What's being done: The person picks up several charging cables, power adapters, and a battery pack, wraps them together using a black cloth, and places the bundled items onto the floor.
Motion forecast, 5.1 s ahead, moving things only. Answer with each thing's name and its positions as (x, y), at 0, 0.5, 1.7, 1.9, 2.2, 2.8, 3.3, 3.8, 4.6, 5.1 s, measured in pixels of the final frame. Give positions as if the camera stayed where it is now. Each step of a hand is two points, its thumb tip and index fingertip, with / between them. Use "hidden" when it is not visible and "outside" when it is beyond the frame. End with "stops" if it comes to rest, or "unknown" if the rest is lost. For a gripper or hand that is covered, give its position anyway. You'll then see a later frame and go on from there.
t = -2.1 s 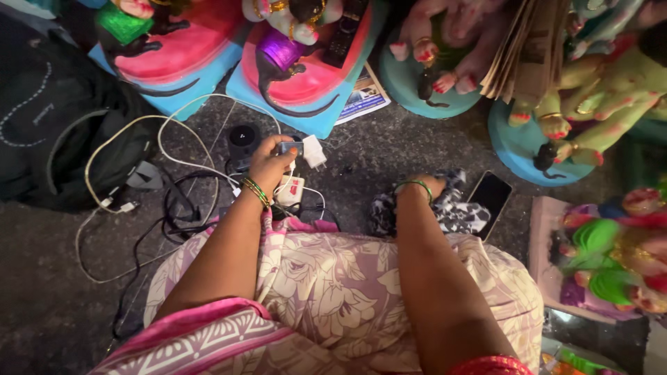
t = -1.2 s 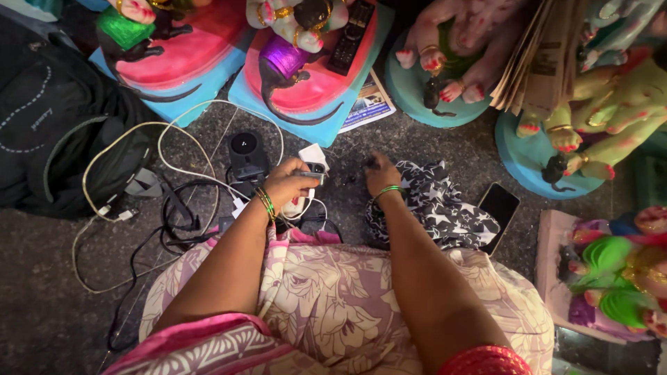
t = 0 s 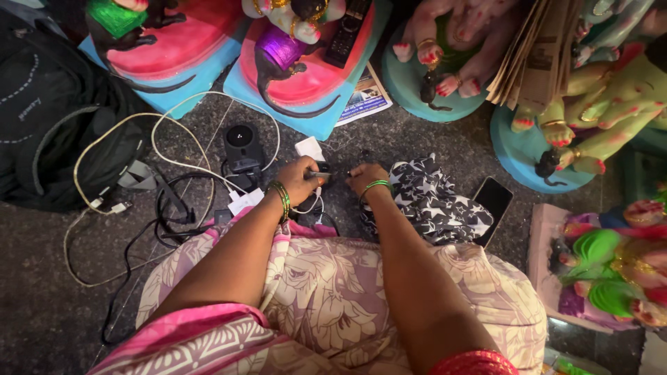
black battery pack with logo: (243, 148) (243, 148) (243, 148) (242, 140) (246, 141) (247, 145) (249, 146) (247, 141) (244, 135) (252, 135)
small black earbud case: (319, 171) (327, 172) (333, 173) stops
left hand: (322, 181)/(315, 175) (325, 183)/(318, 172) (274, 143)/(280, 139) (249, 130)/(257, 130) (235, 141)/(243, 129) (238, 127)/(241, 137) (257, 139)/(257, 139) (273, 166)/(269, 163) (262, 140)/(226, 126) (280, 143)/(226, 125)
right hand: (348, 180)/(352, 176) (342, 178)/(340, 182) (356, 173)/(357, 174) (358, 172)/(358, 169) (358, 171)/(362, 160) (275, 207)/(272, 182) (304, 184)/(300, 181) (311, 190)/(313, 186) (315, 232)/(315, 220) (339, 209)/(351, 199)

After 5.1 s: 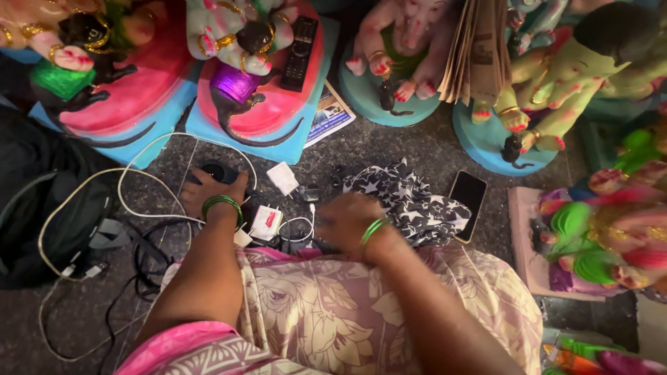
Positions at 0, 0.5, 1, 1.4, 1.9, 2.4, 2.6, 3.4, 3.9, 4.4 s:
black cloth with white stars: (404, 202) (406, 203) (394, 220) (313, 201) (289, 199) (288, 208) (319, 187) (284, 211) (319, 200) (304, 223)
black battery pack with logo: (216, 175) (211, 180) (196, 177) (259, 180) hidden hidden hidden (279, 168) (300, 195) (291, 190)
left hand: (248, 175)/(188, 168) (234, 178)/(176, 177) (206, 175)/(175, 171) (239, 171)/(258, 161) (271, 174)/(289, 160) (277, 170)/(300, 165) (290, 176)/(315, 177) (232, 166)/(279, 157) (282, 180)/(308, 186) (294, 187)/(311, 186)
right hand: (317, 235)/(329, 221) (348, 227)/(368, 179) (356, 223)/(363, 226) (345, 191)/(339, 190) (292, 208)/(298, 170) (288, 205)/(297, 170) (340, 171)/(332, 157) (255, 229)/(253, 193) (339, 183)/(343, 158) (317, 191)/(320, 163)

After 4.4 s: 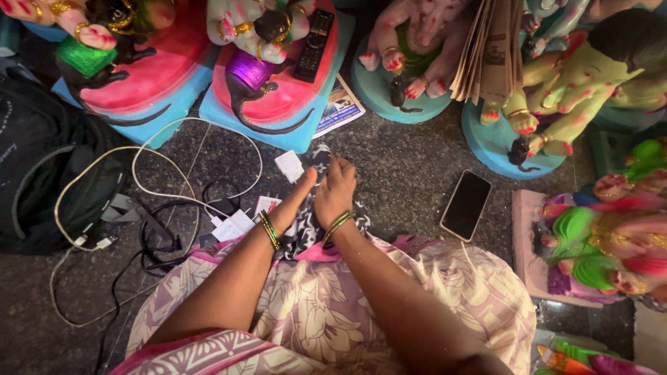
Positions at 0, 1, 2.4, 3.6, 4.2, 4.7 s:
black cloth with white stars: (313, 208) (303, 216) (311, 212) (306, 226) (311, 200) (302, 210)
black battery pack with logo: (302, 175) (286, 163) (305, 163) (282, 172) (288, 169) (277, 167)
left hand: (304, 173)/(321, 174) (263, 148)/(295, 149) (296, 166)/(314, 176) (264, 148)/(285, 142) (290, 168)/(306, 165) (264, 148)/(272, 142)
right hand: (327, 178)/(331, 151) (294, 198)/(287, 177) (326, 168)/(318, 152) (272, 237)/(263, 226) (328, 179)/(339, 158) (302, 193)/(311, 172)

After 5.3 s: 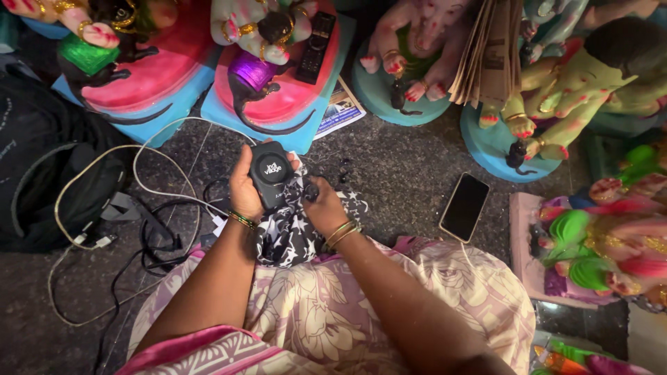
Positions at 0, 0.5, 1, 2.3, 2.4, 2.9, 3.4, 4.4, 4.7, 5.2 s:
black cloth with white stars: (297, 221) (305, 226) (303, 206) (331, 232) (331, 232) (331, 232) (331, 232) (331, 232) (331, 232) (309, 246)
black battery pack with logo: (272, 175) (281, 172) (298, 174) (293, 180) (297, 169) (411, 162) (412, 162) (432, 159) stops
left hand: (241, 147)/(273, 142) (245, 147)/(281, 144) (278, 151)/(313, 165) (275, 157)/(294, 157) (281, 156)/(304, 159) (314, 214)/(325, 213) (320, 225)/(326, 213) (316, 252)/(321, 248) (269, 192)/(260, 179) (276, 207)/(262, 188)
right hand: (301, 196)/(309, 174) (272, 220)/(278, 206) (325, 174)/(326, 156) (298, 195)/(293, 193) (305, 180)/(300, 180) (410, 164)/(407, 168) (410, 167)/(411, 165) (419, 165)/(434, 176) (354, 173)/(369, 158) (343, 208)/(344, 189)

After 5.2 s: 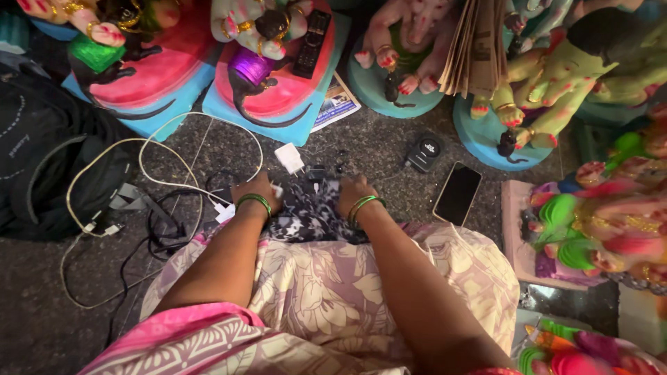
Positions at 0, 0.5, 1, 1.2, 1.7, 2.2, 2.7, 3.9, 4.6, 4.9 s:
black cloth with white stars: (311, 214) (324, 209) (331, 189) (323, 185) (303, 194) (315, 178) (314, 185) (309, 218) (312, 221) (320, 220)
cream charger with red label: (273, 192) (267, 171) (278, 171) (290, 171) (289, 164) (287, 175) (300, 176) (303, 170) (305, 174) (311, 189)
left hand: (280, 201)/(267, 183) (265, 159)/(263, 156) (271, 154)/(288, 152) (285, 158)/(305, 161) (267, 152)/(296, 154) (285, 156)/(296, 155) (285, 155)/(307, 153) (286, 153)/(305, 157) (298, 171)/(293, 160) (308, 186)/(302, 184)
right hand: (345, 201)/(346, 184) (358, 214)/(339, 210) (340, 182)/(333, 177) (315, 170)/(326, 154) (295, 239)/(280, 223) (347, 182)/(348, 163) (304, 200)/(307, 178) (307, 202)/(307, 195) (288, 236)/(309, 191) (299, 205)/(315, 195)

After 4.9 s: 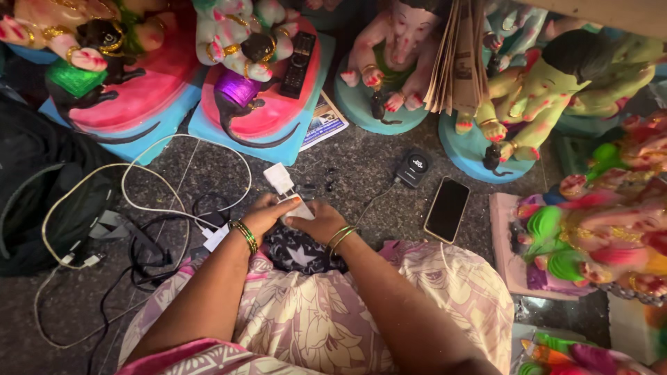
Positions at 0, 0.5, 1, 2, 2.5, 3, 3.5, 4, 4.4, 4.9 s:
black cloth with white stars: (302, 248) (302, 248) (302, 248) (302, 248) (302, 248) (294, 232) (284, 189) (297, 208) (289, 205) (288, 222)
cream charger with red label: (298, 207) (352, 179) (376, 179) (381, 169) stops
white two-pin power adapter: (278, 178) (278, 178) (278, 178) (279, 170) (251, 171) (255, 182) (267, 182) (278, 181) hidden hidden
left hand: (296, 203)/(290, 201) (313, 238)/(320, 222) (291, 212)/(282, 202) (263, 187)/(262, 199) (247, 170)/(266, 170) (242, 166)/(267, 160) (268, 179)/(291, 183) (264, 172)/(298, 179) (264, 174)/(296, 178) (272, 179)/(290, 181)
right hand: (287, 223)/(304, 212) (345, 176)/(353, 181) (376, 174)/(380, 178) (280, 194)/(290, 171) (258, 201)/(266, 169) (311, 230)/(310, 214) (273, 205)/(295, 168) (316, 179)/(316, 180) (271, 212)/(276, 188) (274, 215)/(279, 212)

